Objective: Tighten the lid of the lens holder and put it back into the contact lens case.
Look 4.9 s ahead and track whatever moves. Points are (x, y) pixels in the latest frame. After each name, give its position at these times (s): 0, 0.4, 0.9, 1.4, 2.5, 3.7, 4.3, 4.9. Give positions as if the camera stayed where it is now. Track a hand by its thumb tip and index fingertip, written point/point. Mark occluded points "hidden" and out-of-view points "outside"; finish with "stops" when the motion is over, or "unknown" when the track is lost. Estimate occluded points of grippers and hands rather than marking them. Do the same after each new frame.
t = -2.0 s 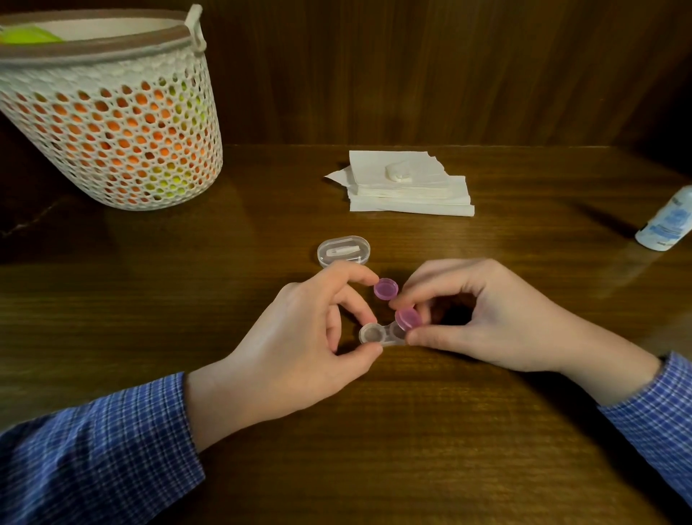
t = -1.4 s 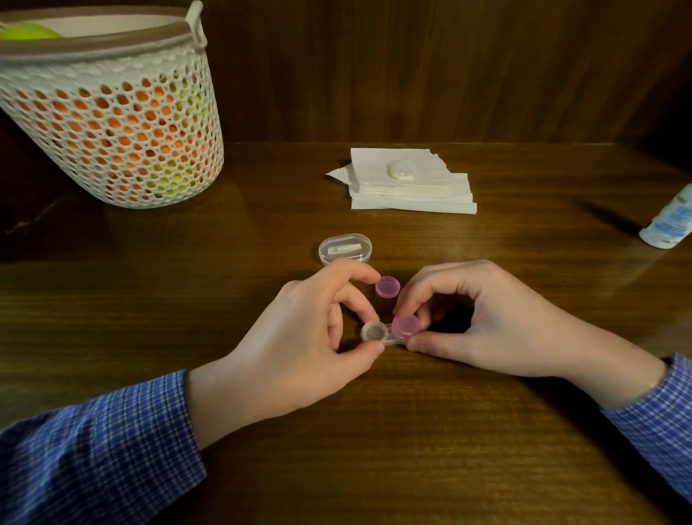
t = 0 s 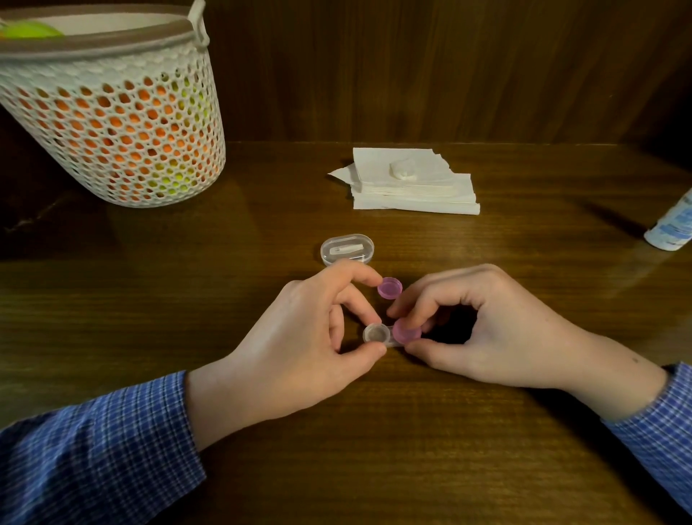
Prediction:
pink round screw cap: (407, 331) (407, 331) (406, 332) (406, 332) (404, 332) (402, 334) (402, 336) (383, 323)
left hand: (389, 341)/(387, 275) (388, 341)/(388, 275) (389, 341)/(387, 274) (389, 343)/(387, 276) (386, 342)/(387, 290) (383, 344)/(374, 313) (387, 346)/(389, 289) (369, 340)/(376, 294)
right hand: (406, 349)/(403, 341) (401, 352)/(402, 339) (404, 351)/(399, 340) (407, 348)/(399, 340) (397, 350)/(409, 348) (401, 352)/(408, 355) (400, 351)/(404, 350) (410, 340)/(393, 337)

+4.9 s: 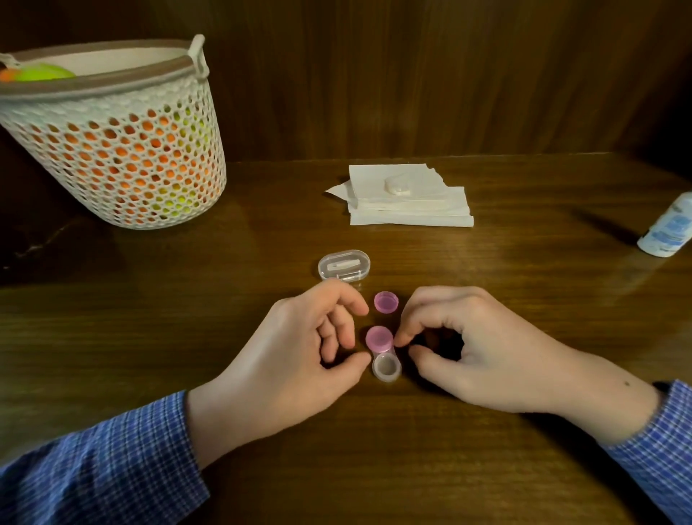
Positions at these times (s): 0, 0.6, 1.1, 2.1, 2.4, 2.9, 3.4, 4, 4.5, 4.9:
pink round screw cap: (379, 339) (362, 347) stops
pink round screw cap: (386, 302) (386, 302) (392, 301) (391, 340) (388, 344) stops
left hand: (366, 356)/(371, 311) (380, 357)/(378, 303) (377, 365)/(370, 344) (368, 363)/(370, 352) stops
right hand: (406, 355)/(390, 352) (387, 342)/(384, 327) (380, 307)/(368, 273) (388, 357)/(389, 349) (386, 366)/(390, 356) (388, 365)/(391, 355) (390, 361)/(380, 353) (392, 361)/(378, 356) (392, 363)/(381, 360) (388, 366)/(382, 354)

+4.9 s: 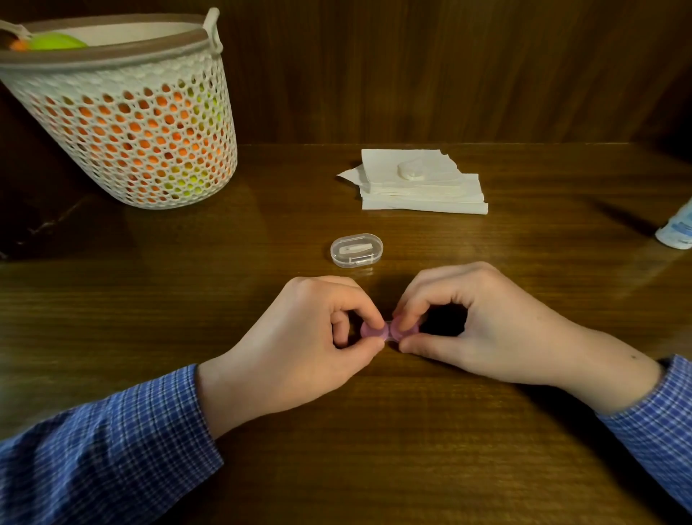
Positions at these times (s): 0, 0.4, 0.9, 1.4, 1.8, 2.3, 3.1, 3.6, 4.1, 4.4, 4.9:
left hand: (380, 339)/(386, 330) (381, 339)/(387, 330) (380, 342)/(389, 332) (381, 343)/(389, 335) (382, 341)/(390, 331) (383, 343)/(393, 331) (385, 341)/(394, 330) (381, 336)/(389, 328) (384, 337)/(395, 326) (385, 349)/(387, 318) (356, 265)/(354, 232)
right hand: (401, 348)/(396, 336) (396, 346)/(399, 341) (392, 347)/(414, 341) (396, 349)/(419, 345) (396, 351)/(407, 340) (396, 354)/(377, 336) (395, 353)/(379, 327) (390, 348)/(387, 336) (386, 340)/(383, 331) (389, 344)/(377, 299) (361, 267)/(358, 252)

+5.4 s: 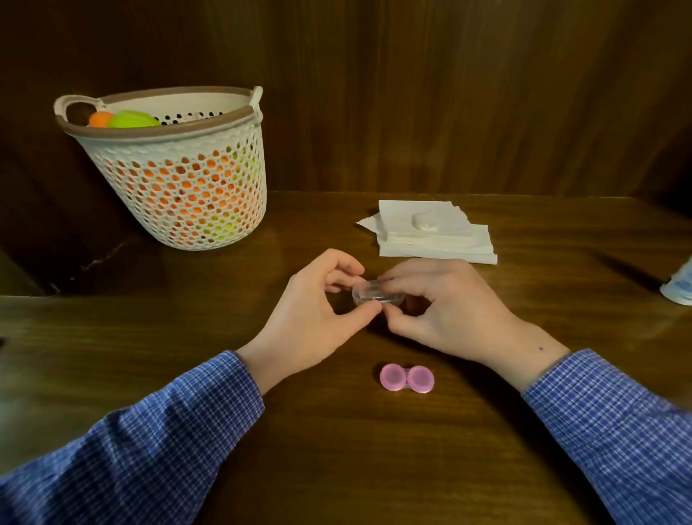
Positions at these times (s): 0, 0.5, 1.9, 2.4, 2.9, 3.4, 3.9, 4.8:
translucent two-well lens holder: (407, 380) (407, 380) (407, 380) (406, 379) (411, 331) (394, 340) (391, 340) (397, 339)
pink round screw cap: (394, 377) (394, 377) (394, 377) (393, 377) (398, 327) (382, 338) (379, 339) (387, 340)
pink round screw cap: (421, 379) (421, 379) (421, 379) (420, 379) (423, 330) (405, 337) stops
clear hinged contact lens case: (377, 293) (378, 297) (387, 305) (385, 314) (390, 326) (392, 327) (390, 328) (399, 334)
left hand: (377, 303)/(365, 268) (375, 306)/(356, 272) (374, 321)/(364, 269) (380, 332)/(372, 272) (384, 351)/(378, 277) (387, 353)/(382, 277) (386, 354)/(384, 298) (385, 331)/(398, 326)
right hand: (379, 307)/(367, 292) (377, 310)/(367, 298) (406, 262)/(396, 269) (416, 398)/(422, 380) (423, 337)/(409, 326) (403, 342)/(387, 336) (402, 351)/(385, 344) (416, 333)/(403, 333)

